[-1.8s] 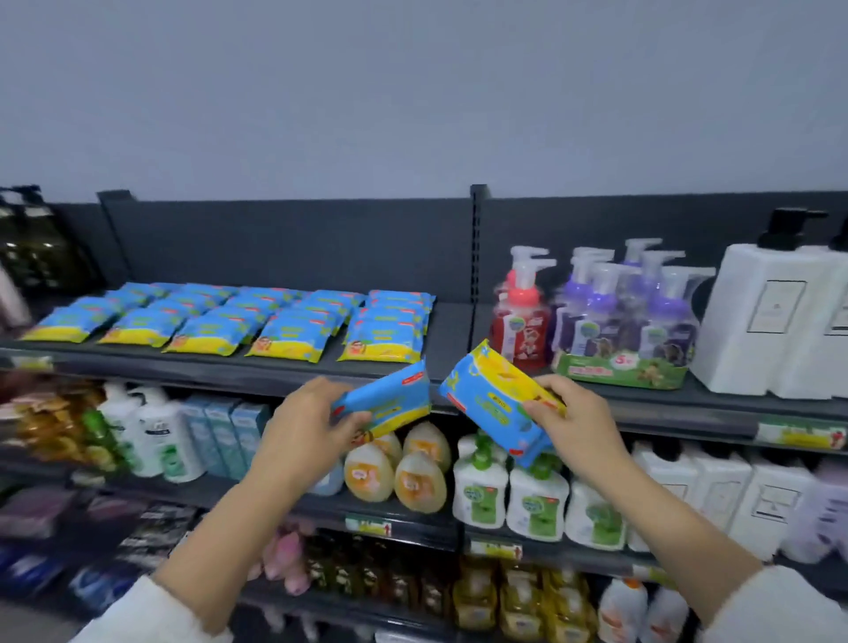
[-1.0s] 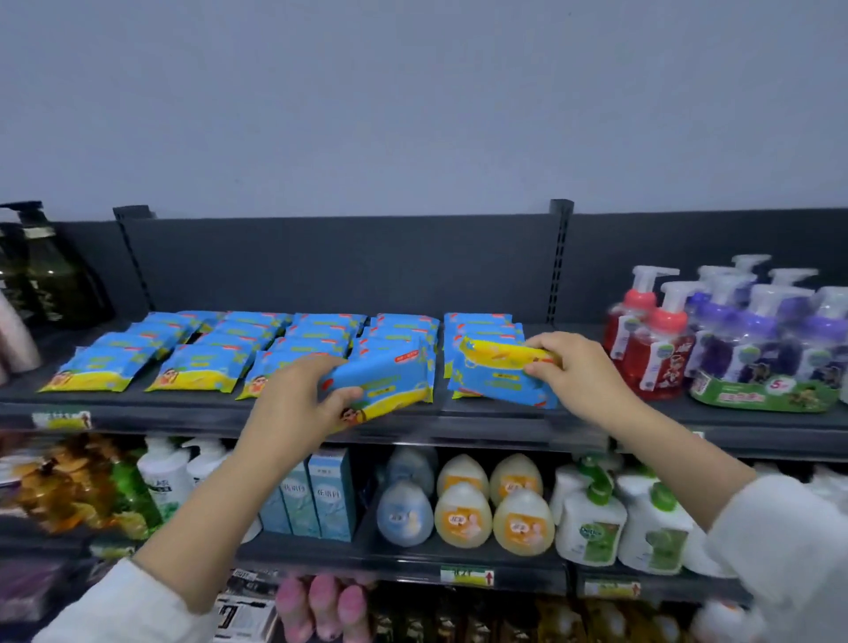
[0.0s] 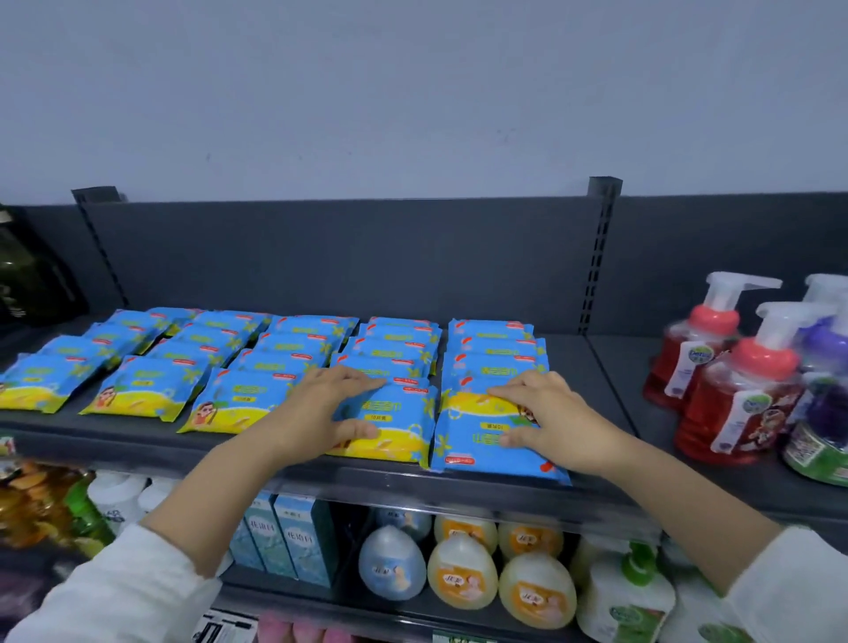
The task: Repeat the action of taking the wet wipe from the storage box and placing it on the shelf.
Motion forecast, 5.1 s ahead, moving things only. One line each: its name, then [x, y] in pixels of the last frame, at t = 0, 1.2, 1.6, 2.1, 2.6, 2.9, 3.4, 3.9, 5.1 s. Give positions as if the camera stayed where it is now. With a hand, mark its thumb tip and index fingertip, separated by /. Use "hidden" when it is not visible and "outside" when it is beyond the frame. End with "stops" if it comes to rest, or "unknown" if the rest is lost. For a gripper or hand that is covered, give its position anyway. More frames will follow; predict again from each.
blue and yellow wet wipe pack: [384, 423] [363, 426] stops
left hand: [380, 425]/[388, 370] [382, 441]/[405, 393] [616, 616]/[646, 563] outside outside outside outside outside outside
right hand: [491, 428]/[483, 377] [522, 448]/[521, 391] outside/[833, 601] outside unknown

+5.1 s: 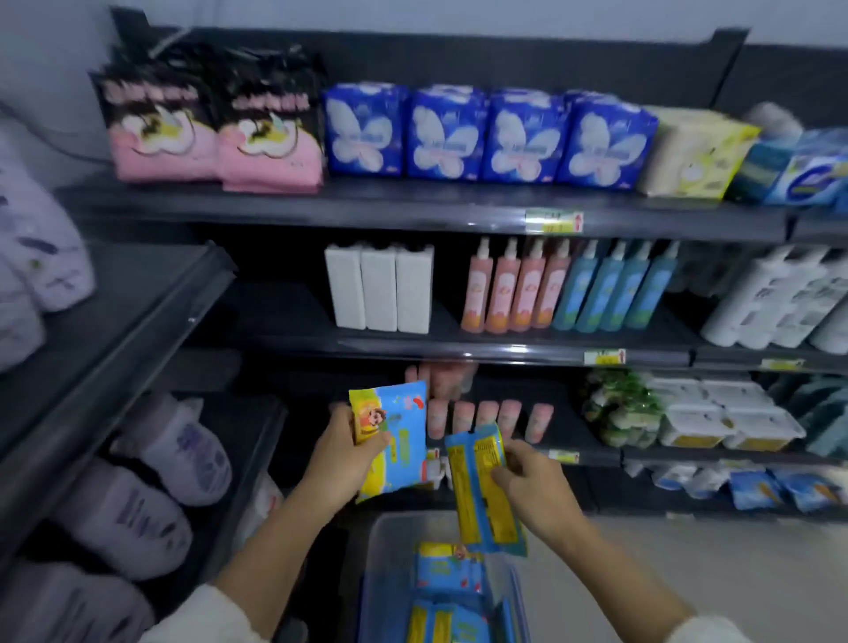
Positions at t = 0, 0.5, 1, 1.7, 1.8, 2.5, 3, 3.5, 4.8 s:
blue and yellow wet wipe pack: [391, 437] [243, 474] hidden hidden hidden hidden hidden hidden hidden
blue and yellow wet wipe pack: [484, 489] [449, 488] hidden hidden hidden hidden hidden hidden hidden
left hand: [386, 433]/[371, 423] [237, 481]/[191, 440] unknown
right hand: [494, 470]/[484, 460] [449, 440]/[432, 430] outside unknown

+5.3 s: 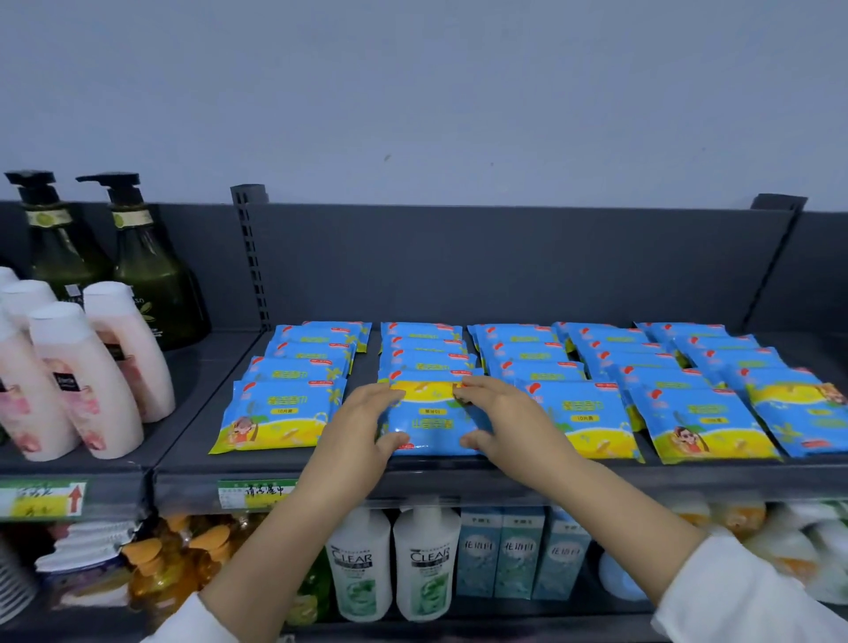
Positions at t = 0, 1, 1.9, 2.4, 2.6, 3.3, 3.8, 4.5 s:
blue and yellow wet wipe pack: [431, 416] [436, 423] [403, 421] stops
left hand: [406, 430]/[402, 383] [417, 390]/[428, 367] [621, 425]/[599, 391] outside outside outside outside outside
right hand: [459, 434]/[450, 379] [468, 402]/[456, 361] [730, 449]/[726, 395] outside outside outside outside outside

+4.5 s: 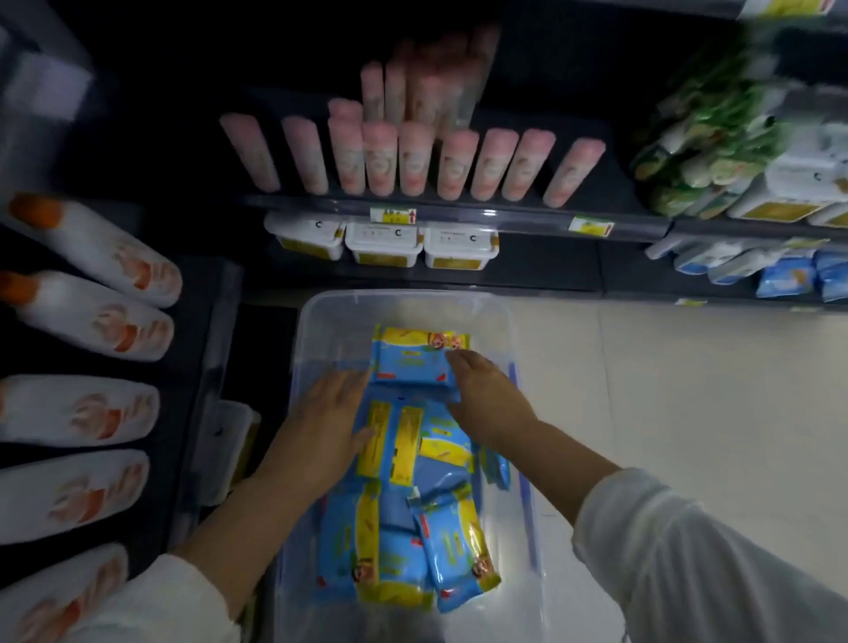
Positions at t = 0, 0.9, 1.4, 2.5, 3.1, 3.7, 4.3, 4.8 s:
blue and yellow wet wipe pack: [419, 357] [433, 318] [443, 320] hidden hidden hidden hidden hidden
left hand: [375, 423]/[364, 362] [411, 391]/[406, 353] [382, 379]/[402, 358] unknown
right hand: [448, 397]/[445, 342] [462, 324]/[455, 308] [474, 332]/[467, 315] unknown

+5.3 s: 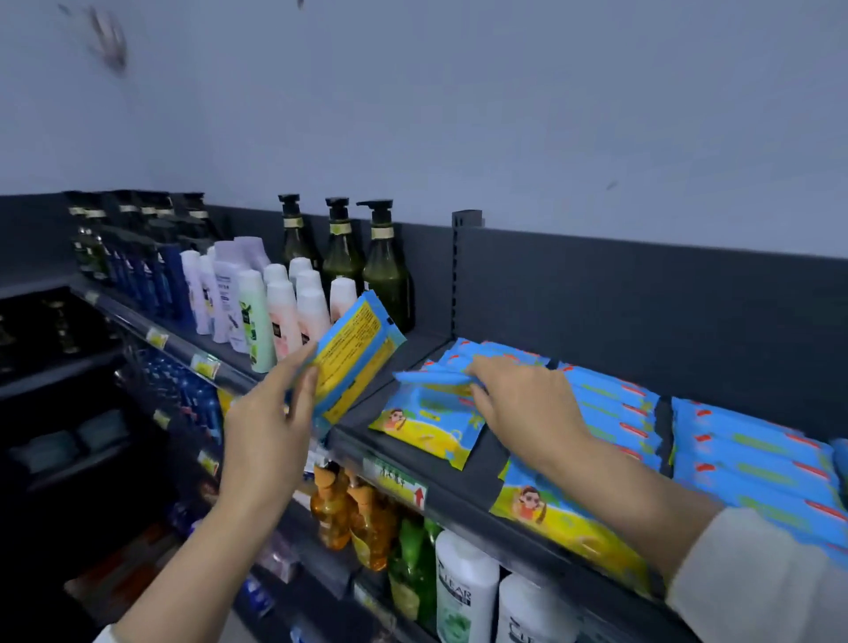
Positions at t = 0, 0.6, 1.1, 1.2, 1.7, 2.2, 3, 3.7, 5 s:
blue and yellow wet wipe pack: [440, 386] [396, 397] [403, 398] [411, 389] [413, 403] [389, 418] [404, 405] [387, 416] [411, 430]
blue and yellow wet wipe pack: [352, 358] [344, 326] [327, 314] [331, 312] [347, 313] [364, 338] [355, 338] [366, 347] [460, 378]
left hand: [315, 373]/[316, 338] [314, 333]/[327, 309] [295, 324]/[307, 299] [296, 322]/[308, 298] [311, 319]/[322, 295] [327, 341]/[340, 317] [319, 342]/[334, 318] [331, 343]/[347, 320] [451, 370]/[429, 287]
right hand: [476, 380]/[472, 371] [434, 405]/[408, 390] [421, 390]/[407, 343] [434, 366]/[425, 342] [445, 412]/[463, 398] [412, 433]/[474, 374] [417, 419]/[449, 370] [411, 417]/[443, 392] [485, 352]/[526, 303]

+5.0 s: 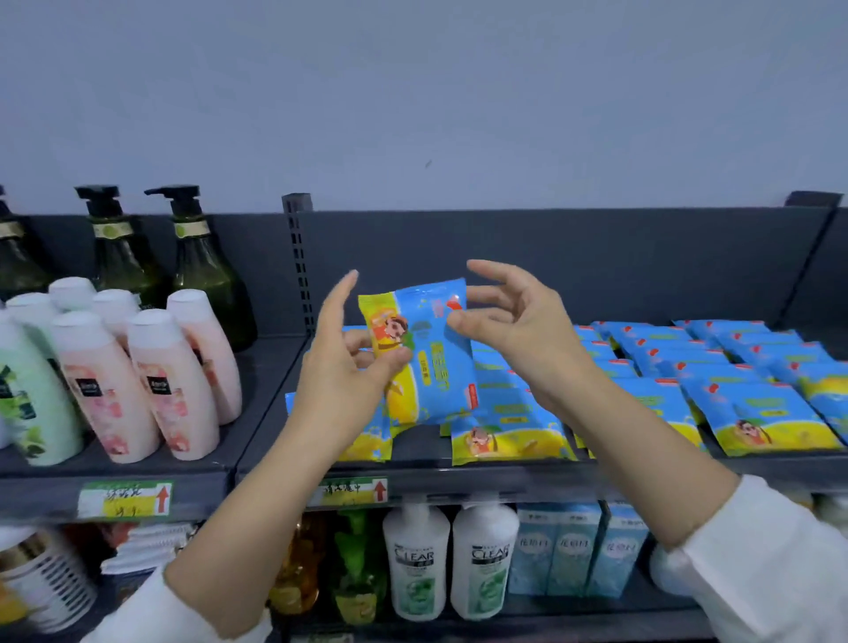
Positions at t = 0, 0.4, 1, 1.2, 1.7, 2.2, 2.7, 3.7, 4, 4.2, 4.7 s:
blue and yellow wet wipe pack: [424, 353] [431, 364] [346, 421] [344, 423] [343, 422] [343, 417] [338, 422] hidden hidden hidden hidden
left hand: [405, 349]/[363, 271] [363, 350]/[353, 341] [310, 426]/[272, 396] [315, 421]/[280, 391] [319, 429]/[294, 400] [320, 435]/[301, 382] [327, 436]/[330, 417] outside outside outside outside
right hand: [449, 319]/[463, 267] [462, 362]/[456, 345] [362, 420]/[383, 359] [359, 425]/[380, 362] [357, 429]/[371, 368] [354, 432]/[384, 359] [361, 412]/[375, 357] outside outside outside outside

